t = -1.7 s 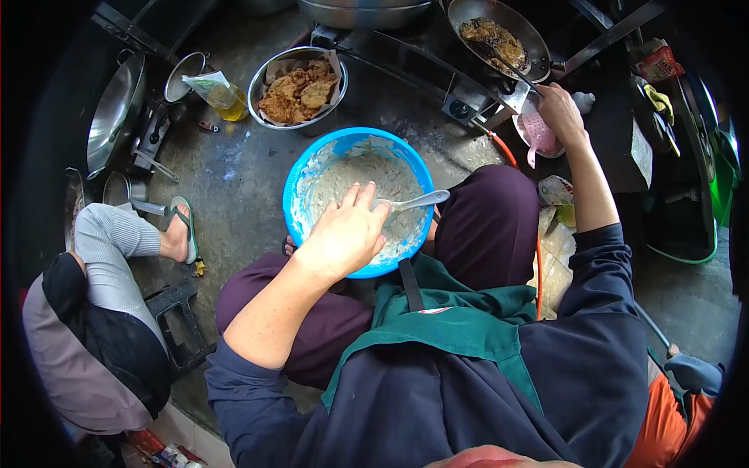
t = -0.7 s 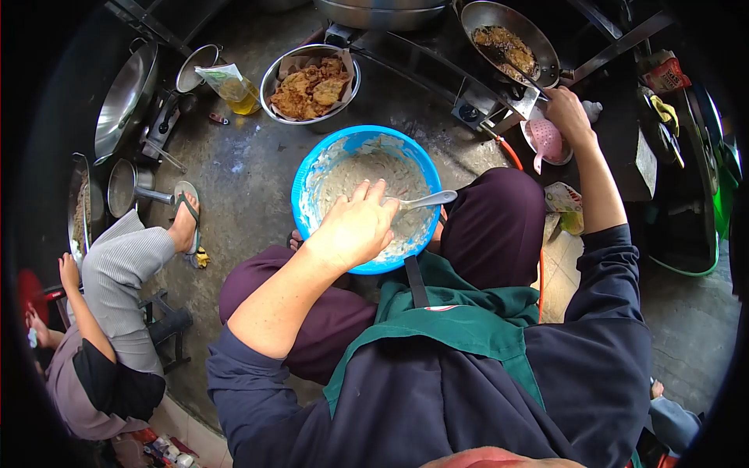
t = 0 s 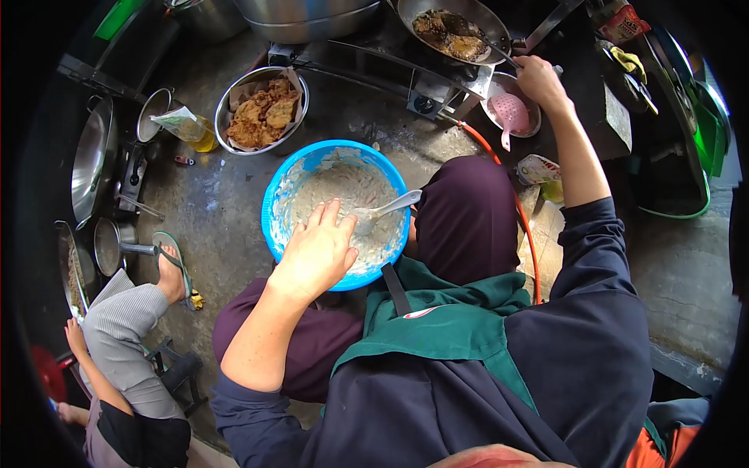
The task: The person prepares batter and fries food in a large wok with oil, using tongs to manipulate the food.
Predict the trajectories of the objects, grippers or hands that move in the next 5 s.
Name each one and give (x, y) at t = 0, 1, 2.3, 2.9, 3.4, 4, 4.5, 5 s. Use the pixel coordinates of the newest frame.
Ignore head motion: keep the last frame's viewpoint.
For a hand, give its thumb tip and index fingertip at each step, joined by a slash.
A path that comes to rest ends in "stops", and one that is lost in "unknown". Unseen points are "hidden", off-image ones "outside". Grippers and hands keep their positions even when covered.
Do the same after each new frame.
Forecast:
long-handled metal spatula: (487, 42) (478, 39) (482, 40) (485, 42) (476, 52) (455, 40) (467, 30) (464, 34)
right hand: (524, 71)/(514, 60) (526, 45)/(511, 37) (538, 57)/(517, 44) (522, 63)/(509, 48) (517, 71)/(506, 60) (491, 66)/(480, 55) (496, 51)/(490, 46) (488, 54)/(485, 53)

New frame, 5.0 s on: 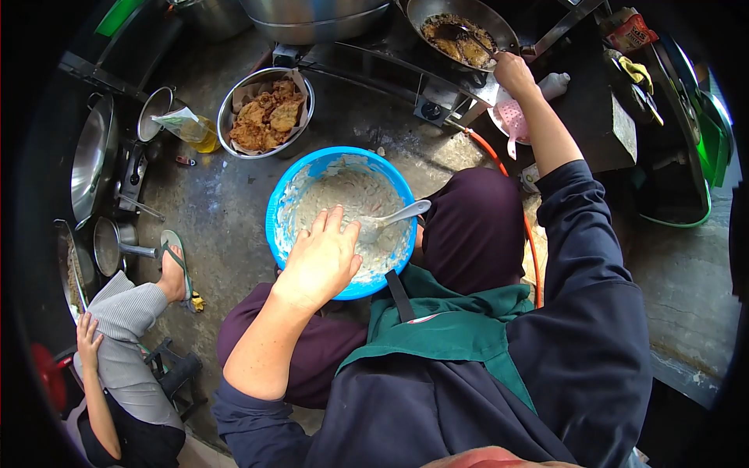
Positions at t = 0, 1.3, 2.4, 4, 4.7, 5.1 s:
long-handled metal spatula: (475, 41) (481, 41) (492, 74) (502, 70) (497, 64) (491, 47)
right hand: (498, 62)/(495, 61) (503, 63)/(501, 63) (530, 105)/(520, 90) (540, 94)/(531, 83) (528, 78)/(523, 76) (525, 57)/(523, 57)

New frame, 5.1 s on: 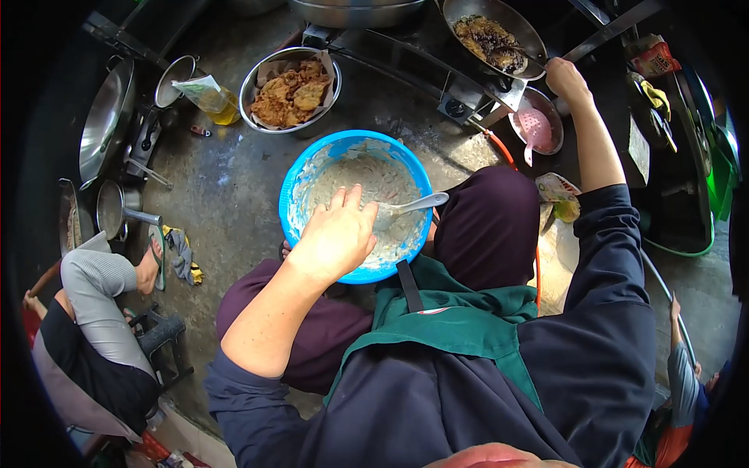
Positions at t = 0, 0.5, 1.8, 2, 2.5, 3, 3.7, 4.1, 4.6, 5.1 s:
long-handled metal spatula: (522, 54) (520, 52) (522, 51) (524, 53) (542, 53) (511, 50) (524, 44) (505, 46) (509, 49) (520, 41)
right hand: (553, 68)/(551, 68) (552, 59)/(550, 59) (551, 62)/(550, 61) (550, 63)/(549, 63) (568, 73)/(560, 63) (540, 81)/(534, 67) (541, 73)/(540, 62) (535, 75)/(528, 63) (542, 78)/(535, 66) (557, 65)/(546, 52)

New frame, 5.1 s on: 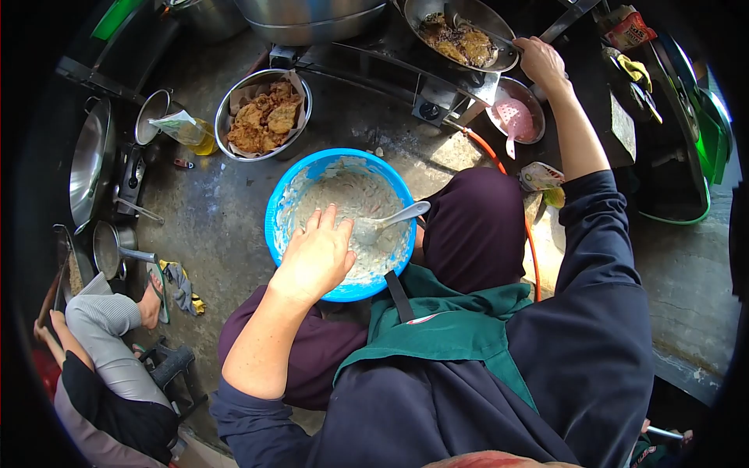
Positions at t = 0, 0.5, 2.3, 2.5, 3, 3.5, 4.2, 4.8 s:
long-handled metal spatula: (486, 34) (467, 36) (482, 31) (478, 34) (477, 34) (494, 27) (505, 27) (503, 44)
right hand: (526, 53)/(514, 41) (508, 40)/(500, 39) (518, 39)/(514, 38) (512, 40)/(510, 40) (512, 44)/(509, 43) (530, 40)/(527, 35) (541, 40)/(537, 35) (530, 72)/(524, 61)

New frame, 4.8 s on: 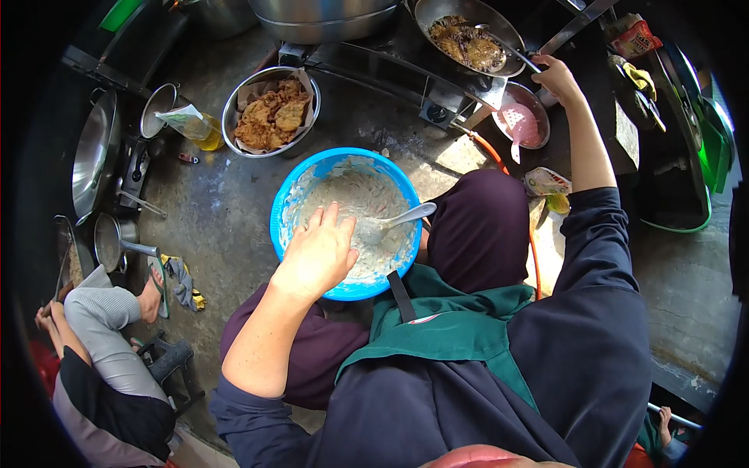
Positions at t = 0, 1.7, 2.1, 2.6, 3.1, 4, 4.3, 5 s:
long-handled metal spatula: (511, 49) (485, 41) (471, 45) (523, 52) (507, 70) (528, 57) stops
right hand: (537, 78)/(532, 67) (520, 68)/(511, 58) (500, 67)/(497, 65) (553, 78)/(545, 67) (545, 103)/(537, 91) (556, 76)/(553, 75) (553, 79)/(550, 79) (559, 75)/(556, 75)

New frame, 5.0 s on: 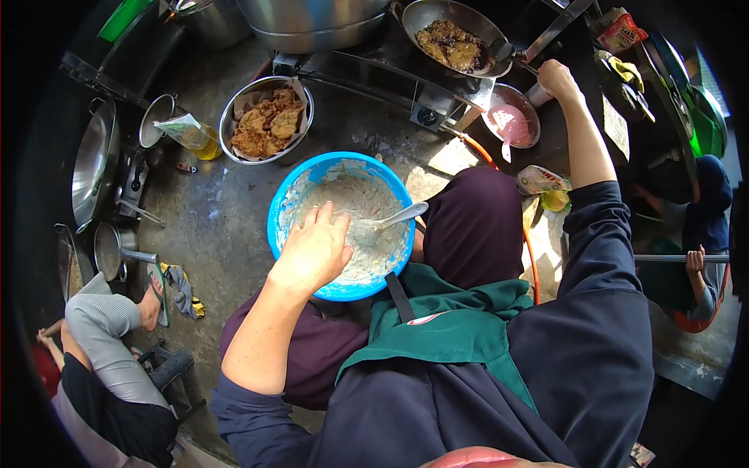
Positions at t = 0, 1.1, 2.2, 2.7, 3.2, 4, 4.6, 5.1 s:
long-handled metal spatula: (514, 60) (493, 76) (494, 77) (514, 74) (499, 75) (511, 68) (497, 62) (493, 68)
right hand: (544, 72)/(541, 73) (518, 97)/(513, 92) (511, 104)/(511, 110) (538, 102)/(530, 91) (537, 95)/(529, 89) (541, 87)/(532, 78) (528, 82)/(522, 78) (527, 88)/(521, 83)

